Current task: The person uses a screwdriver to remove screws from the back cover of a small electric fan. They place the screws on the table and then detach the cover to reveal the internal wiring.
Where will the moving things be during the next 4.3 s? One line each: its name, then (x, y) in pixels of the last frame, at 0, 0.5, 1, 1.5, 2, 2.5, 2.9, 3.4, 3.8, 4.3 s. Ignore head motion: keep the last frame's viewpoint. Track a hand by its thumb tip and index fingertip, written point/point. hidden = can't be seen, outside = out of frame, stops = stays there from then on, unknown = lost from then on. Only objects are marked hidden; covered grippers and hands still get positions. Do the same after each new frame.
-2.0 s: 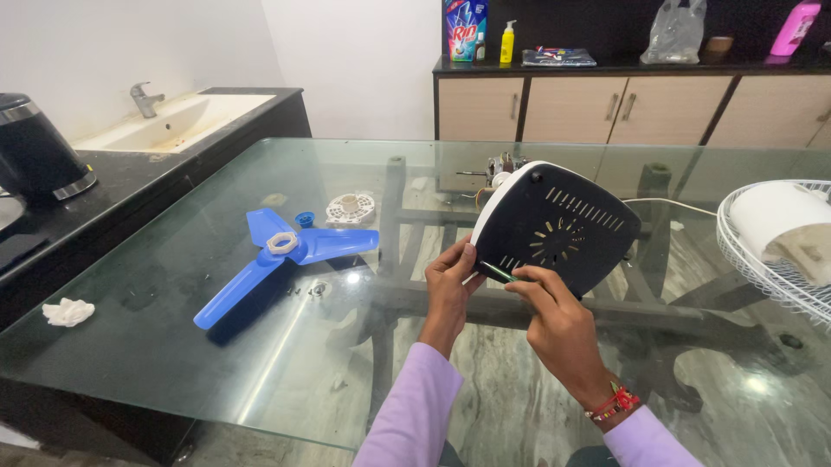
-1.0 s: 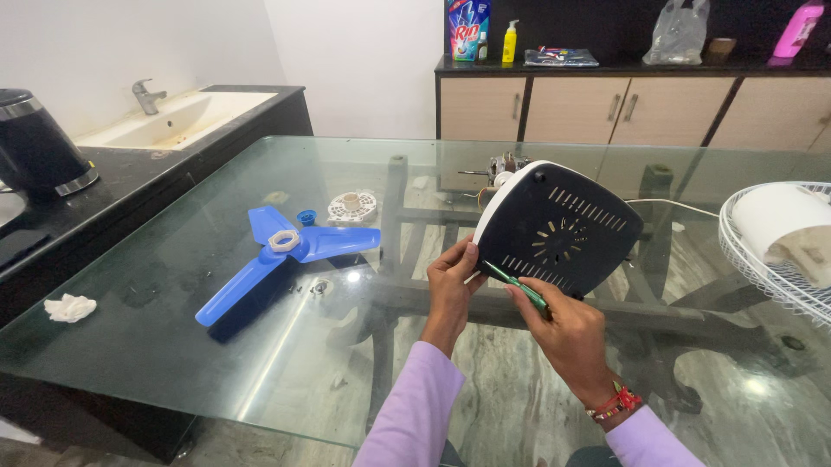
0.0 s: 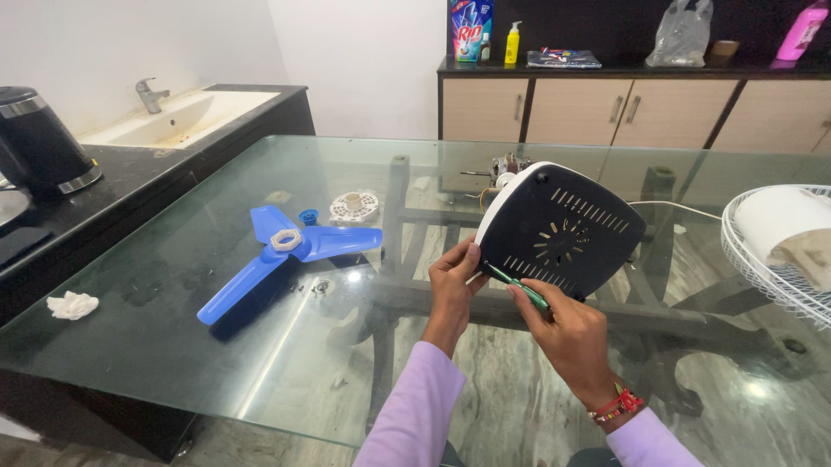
right hand: (515, 297)/(524, 281) (509, 300)/(513, 286) (511, 301)/(517, 284) (512, 301)/(528, 289) (510, 302)/(523, 291) (509, 301)/(521, 285) (510, 300)/(514, 286) (526, 308)/(509, 298) (518, 298)/(521, 280) (510, 298)/(519, 280)

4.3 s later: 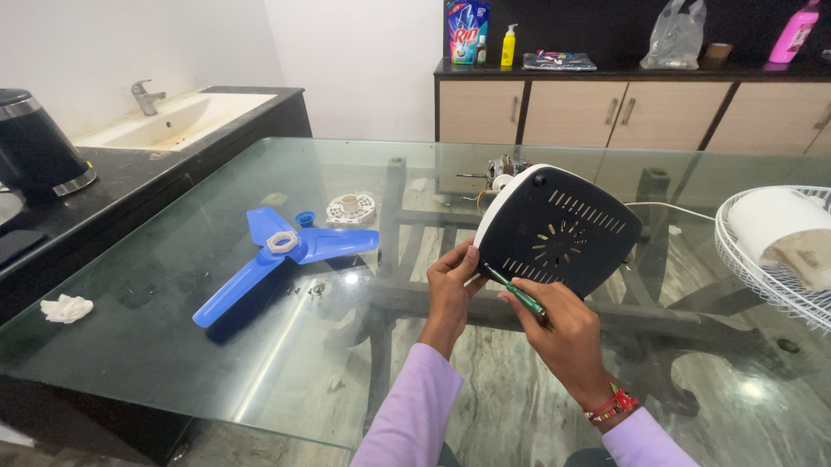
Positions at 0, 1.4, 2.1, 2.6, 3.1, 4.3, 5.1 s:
right hand: (506, 300)/(515, 281) (508, 303)/(511, 288) (516, 299)/(519, 282) (519, 293)/(522, 284) (514, 293)/(519, 282) (507, 312)/(500, 300) (512, 305)/(517, 293)

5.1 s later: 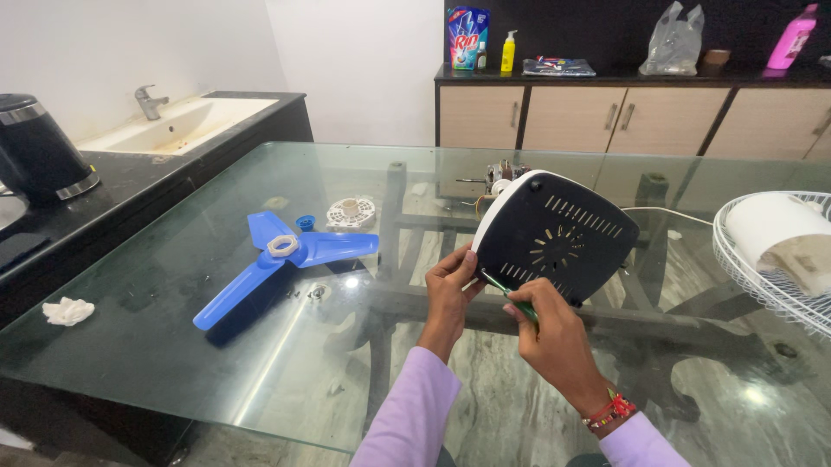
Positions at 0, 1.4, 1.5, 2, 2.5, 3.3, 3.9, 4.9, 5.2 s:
green screwdriver: (514, 298) (517, 293) (517, 292) (518, 291) (516, 291) (535, 285) (666, 329) (684, 352) (690, 359)
right hand: (511, 309)/(517, 297) (516, 296)/(521, 288) (516, 295)/(520, 289) (513, 294)/(523, 287) (510, 296)/(520, 283) (530, 292)/(535, 280) (658, 331)/(675, 329) (591, 308)/(597, 294) (507, 278)/(512, 260)

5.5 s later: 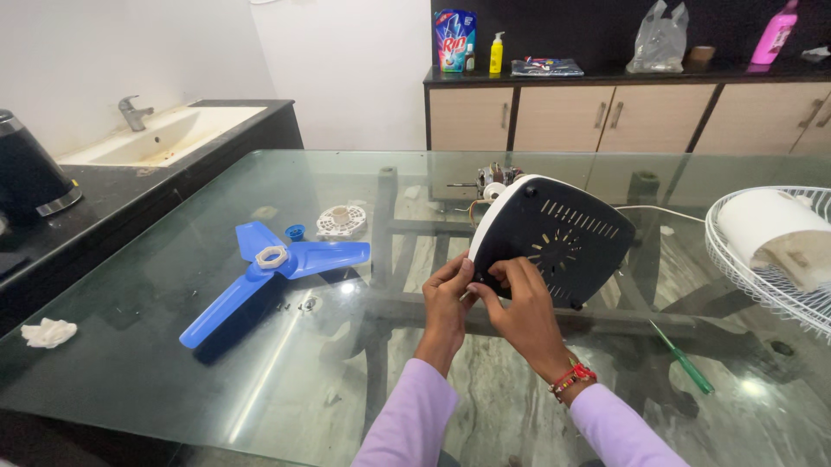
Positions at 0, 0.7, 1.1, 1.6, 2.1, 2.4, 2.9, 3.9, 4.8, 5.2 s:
table fan body with black base cover: (551, 241) (553, 243) (551, 244) (550, 244) (529, 245) (519, 247) stops
small black rubber foot: (478, 279) (483, 282) (482, 282) (489, 281) (564, 247) (570, 245) (550, 262) (542, 290) stops
left hand: (467, 258)/(473, 251) (478, 264)/(476, 254) (475, 261)/(475, 256) (471, 261)/(471, 253) (457, 264)/(452, 249) (446, 270)/(443, 253) (455, 266)/(441, 237) (526, 292)/(522, 275) (516, 289)/(521, 286) (512, 280)/(513, 285)
right hand: (473, 288)/(493, 274) (480, 289)/(490, 281) (481, 290)/(487, 276) (486, 288)/(495, 275) (557, 251)/(565, 242) (572, 248)/(573, 245) (560, 261)/(554, 255) (556, 294)/(547, 283) (549, 298)/(536, 293) (550, 298)/(536, 292)

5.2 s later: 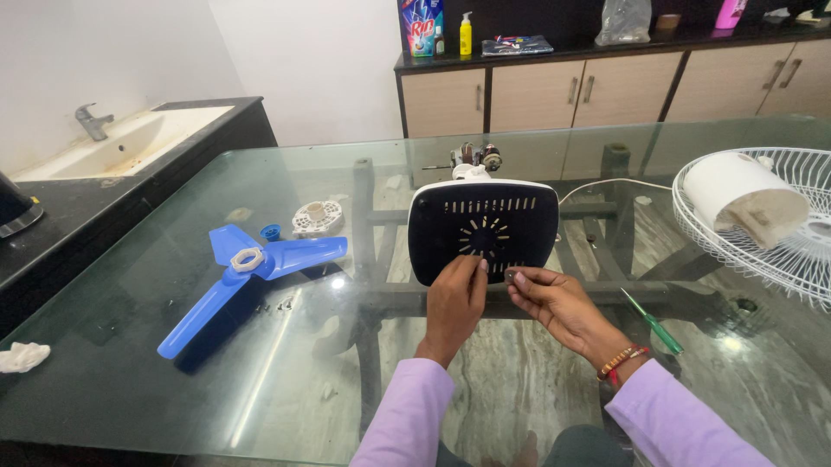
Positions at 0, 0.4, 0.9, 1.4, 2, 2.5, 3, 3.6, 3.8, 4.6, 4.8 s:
small black rubber foot: (510, 274) (512, 275) (510, 275) (510, 276) (515, 270) (515, 276) (512, 281) (544, 256) (560, 245) (623, 250) (617, 249)
left hand: (482, 264)/(484, 268) (488, 274)/(490, 273) (489, 274)/(488, 277) (511, 288)/(512, 267) (497, 276)/(501, 261) (490, 268)/(495, 251) (507, 290)/(507, 257) (510, 287)/(503, 250) (505, 281)/(499, 247) (501, 273)/(494, 241) (502, 272)/(496, 242)
right hand: (522, 278)/(509, 274) (524, 276)/(509, 273) (523, 276)/(509, 274) (522, 277)/(516, 275) (528, 274)/(521, 269) (532, 278)/(520, 278) (521, 279)/(515, 289) (554, 258)/(567, 268) (572, 250)/(575, 255) (635, 253)/(638, 251) (625, 249)/(631, 255)

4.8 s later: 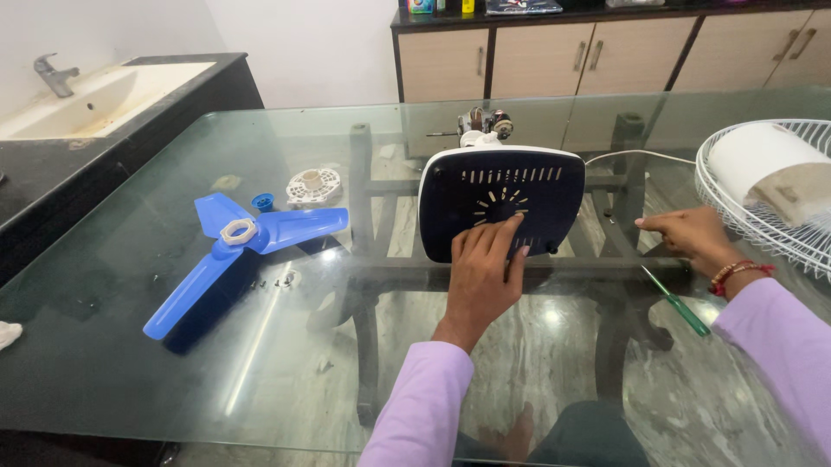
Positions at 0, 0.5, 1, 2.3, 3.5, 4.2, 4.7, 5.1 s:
small black rubber foot: (636, 224) (621, 217) stops
left hand: (523, 249)/(518, 216) (523, 251)/(520, 221) (523, 252)/(521, 227) (523, 253)/(523, 232) stops
right hand: (641, 224)/(646, 230) (636, 216)/(639, 213) (625, 223)/(626, 214) (627, 218)/(624, 207) (649, 214)/(650, 206) (632, 218)/(637, 218) (627, 222)/(631, 218) (627, 224)/(628, 221)

